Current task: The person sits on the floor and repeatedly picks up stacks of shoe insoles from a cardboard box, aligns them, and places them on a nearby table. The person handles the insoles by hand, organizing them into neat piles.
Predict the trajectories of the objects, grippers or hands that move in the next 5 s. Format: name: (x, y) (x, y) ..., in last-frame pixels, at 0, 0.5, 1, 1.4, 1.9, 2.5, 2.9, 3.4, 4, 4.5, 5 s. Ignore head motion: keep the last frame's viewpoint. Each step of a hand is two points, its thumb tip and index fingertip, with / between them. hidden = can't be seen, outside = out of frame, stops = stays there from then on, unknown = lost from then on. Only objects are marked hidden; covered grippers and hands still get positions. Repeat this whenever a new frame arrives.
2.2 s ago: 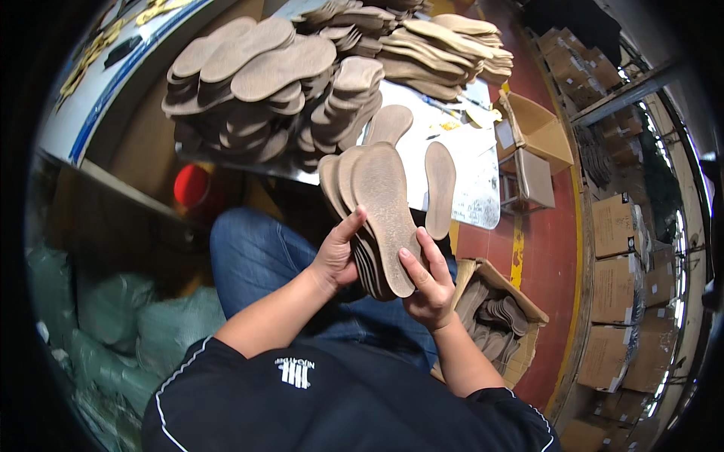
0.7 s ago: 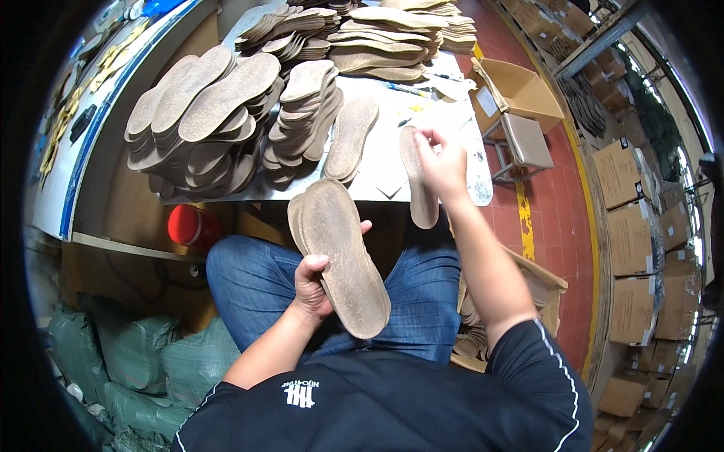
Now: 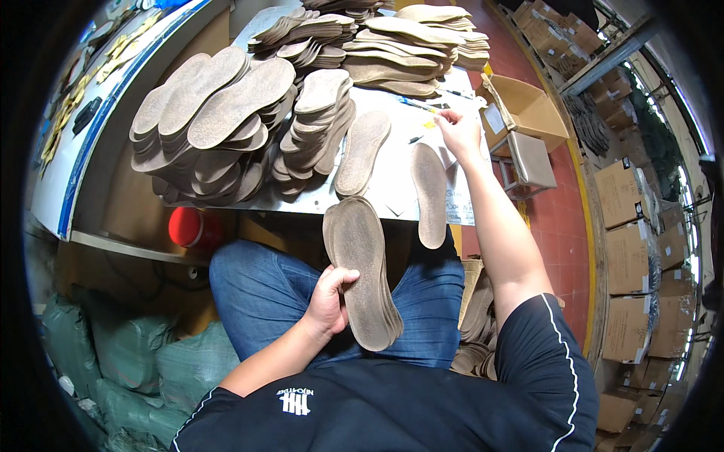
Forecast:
thick stack of brown insoles: (362, 271) (362, 283) (372, 290) (373, 292) (372, 293) (374, 285) (373, 284) (365, 280) (391, 271) (377, 281) (460, 318)
yellow rubber band: hidden hidden hidden hidden hidden (445, 229) (402, 279) (334, 349) (404, 296) (379, 291) (464, 306)
left hand: (348, 272)/(365, 259) (350, 285)/(372, 275) (361, 290)/(380, 279) (362, 291)/(381, 281) (360, 293)/(379, 284) (362, 282)/(379, 278) (377, 281)/(373, 261) (369, 265)/(359, 255) (377, 286)/(376, 255) (371, 264)/(373, 253) (451, 310)/(446, 285)
right hand: (435, 117)/(437, 116) (451, 139)/(450, 143) (462, 158)/(461, 161) (456, 166)/(461, 159) (468, 163)/(470, 163) (451, 225)/(445, 228) (385, 276)/(387, 276) (352, 414)/(354, 396) (404, 267)/(400, 270) (438, 295)/(431, 294) (477, 321)/(464, 315)

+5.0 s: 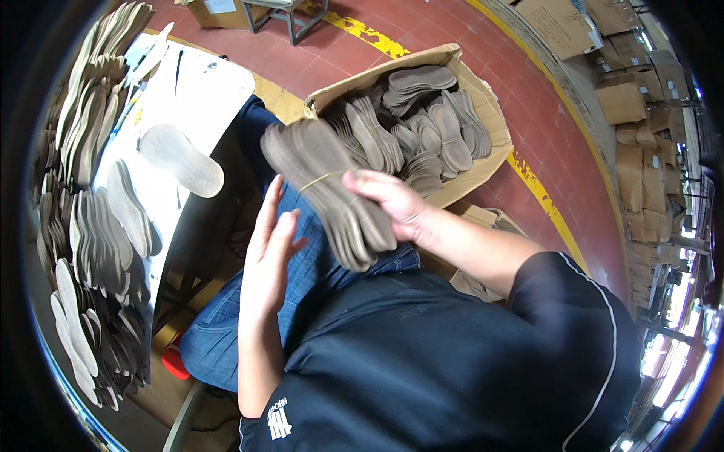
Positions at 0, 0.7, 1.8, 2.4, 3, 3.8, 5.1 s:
thick stack of brown insoles: (328, 192) (430, 177) hidden hidden hidden hidden hidden
single brown insole: (181, 159) (181, 159) (181, 159) (159, 143) (119, 202) hidden hidden
small stack of brown insoles: (130, 208) (130, 208) (130, 208) (130, 208) (130, 208) (130, 191) (193, 306)
left hand: (283, 218)/(277, 189) (275, 246)/(268, 231) (292, 262)/(271, 254) (299, 254)/(284, 250) (303, 247)/(291, 244) (302, 246)/(290, 247) (160, 307)/(167, 279)
right hand: (345, 175)/(331, 184) (431, 174)/(431, 175) (178, 164)/(174, 134) (170, 167)/(179, 104) (141, 225)/(114, 195) (155, 224)/(131, 163) (177, 301)/(152, 273)

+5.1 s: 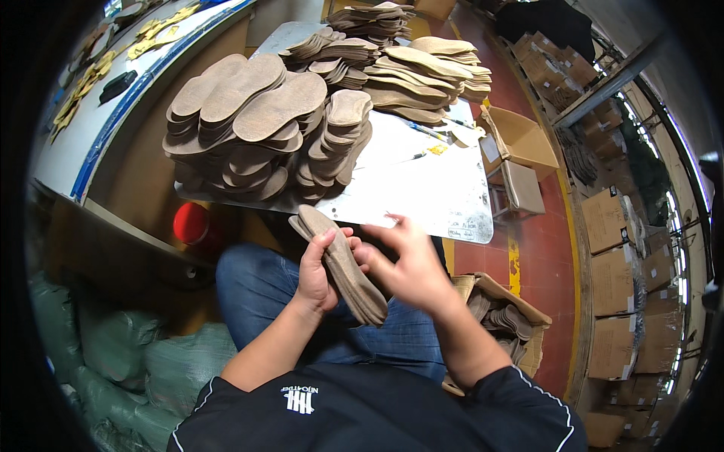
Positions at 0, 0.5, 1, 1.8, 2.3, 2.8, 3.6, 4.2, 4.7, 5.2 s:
small stack of brown insoles: (340, 266) (337, 292) (353, 269) (346, 261) (347, 261) (351, 259) (358, 268) (358, 269) (341, 263) (368, 279)
single brown insole: (348, 110) (348, 108) (401, 118) (379, 223) hidden hidden hidden hidden hidden hidden
bunch of dark brown insoles: hidden hidden hidden hidden hidden hidden (300, 41) (305, 42) (422, 113) (497, 224)
left hand: (329, 230)/(351, 231) (317, 249)/(357, 253) (335, 233)/(370, 230) (324, 225)/(364, 220) (322, 226)/(365, 222) (318, 233)/(368, 231) (382, 280)/(376, 245) (380, 283)/(377, 251) (344, 257)/(363, 230) (356, 265)/(392, 251)
right hand: (361, 255)/(371, 222) (328, 106)/(355, 116) (413, 127)/(402, 128) (387, 266)/(396, 227) (368, 306)/(376, 269) (351, 313)/(366, 266) (353, 79)/(361, 63) (322, 42)/(314, 33) (449, 170)/(471, 151) (545, 276)/(533, 250)

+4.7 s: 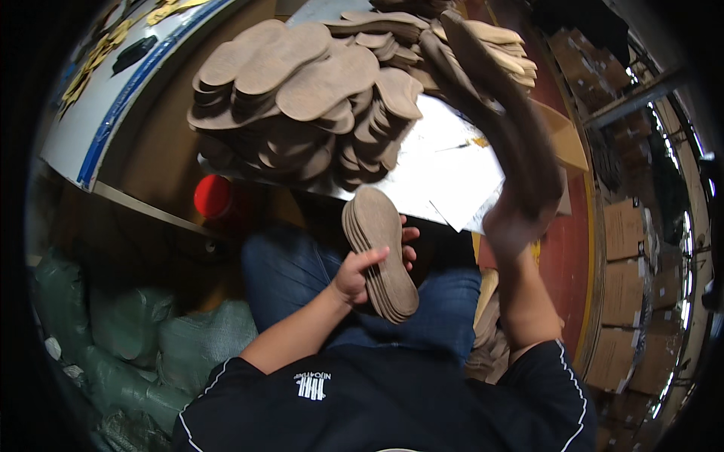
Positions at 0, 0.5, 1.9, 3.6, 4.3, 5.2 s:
small stack of brown insoles: (380, 253) (404, 272) (405, 283) (402, 282) (403, 284) (437, 278)
bunch of dark brown insoles: (503, 119) (552, 242) hidden hidden hidden hidden
left hand: (386, 249)/(404, 220) (399, 260)/(432, 245) (414, 293)/(413, 251) (417, 274)/(410, 255) (421, 268)/(410, 256) (426, 304)/(434, 267)
right hand: (507, 174)/(534, 160) (579, 292)/(570, 263) (422, 294)/(414, 262) (484, 189)/(485, 190) (444, 277)/(440, 275) (436, 285)/(432, 290)

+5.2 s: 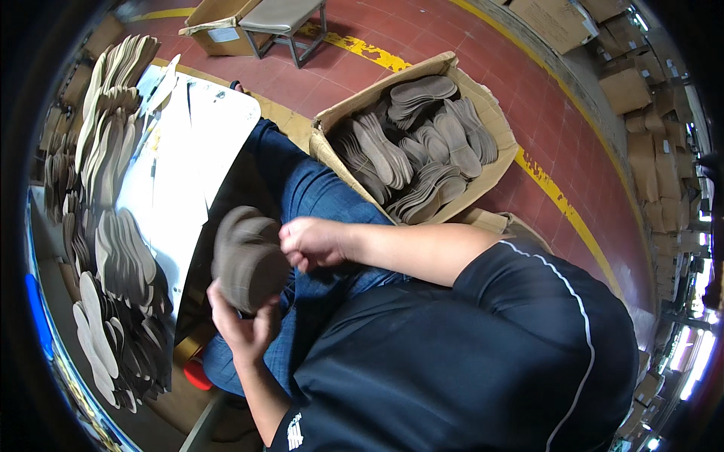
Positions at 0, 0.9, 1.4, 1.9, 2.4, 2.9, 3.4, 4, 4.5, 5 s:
small stack of brown insoles: (250, 260) (271, 258) (414, 151) (445, 141) (446, 142) (442, 147) (442, 144) hidden hidden hidden
left hand: (263, 293)/(226, 274) (249, 250)/(227, 230) (299, 267)/(278, 240) (300, 287)/(283, 277) (301, 281)/(285, 273) (301, 282)/(287, 274) (303, 280)/(288, 273) (309, 278)/(292, 273) (305, 279)/(291, 279) (223, 274)/(199, 270)
right hand: (269, 249)/(274, 254) (288, 279)/(280, 225) (415, 151)/(421, 125) (457, 167)/(458, 142) (461, 167)/(462, 147) (455, 170)/(458, 150) (451, 163)/(458, 146) (386, 189)/(392, 164) (297, 282)/(290, 274) (284, 275)/(275, 262)

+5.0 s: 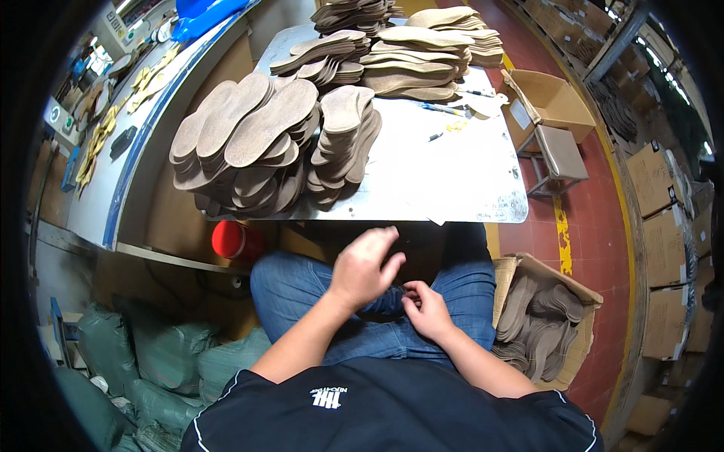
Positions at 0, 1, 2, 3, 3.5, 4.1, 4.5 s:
fanned stack of brown insoles: (344, 113) (342, 116) (388, 163) (393, 256) (390, 259) (390, 261) (391, 301)
single brown insole: hidden hidden hidden hidden hidden (438, 264) (454, 255)
left hand: (398, 257)/(393, 233) (348, 144)/(331, 119) (401, 185)/(397, 169) (357, 237)/(398, 229) (363, 237)/(408, 242) (400, 249)/(411, 244) (357, 271)/(414, 278)
right hand: (402, 300)/(406, 286) (401, 292)/(402, 289) (418, 274)/(415, 265) (409, 301)/(422, 254) (405, 302)/(417, 257) (435, 284)/(425, 261) (450, 271)/(450, 254)

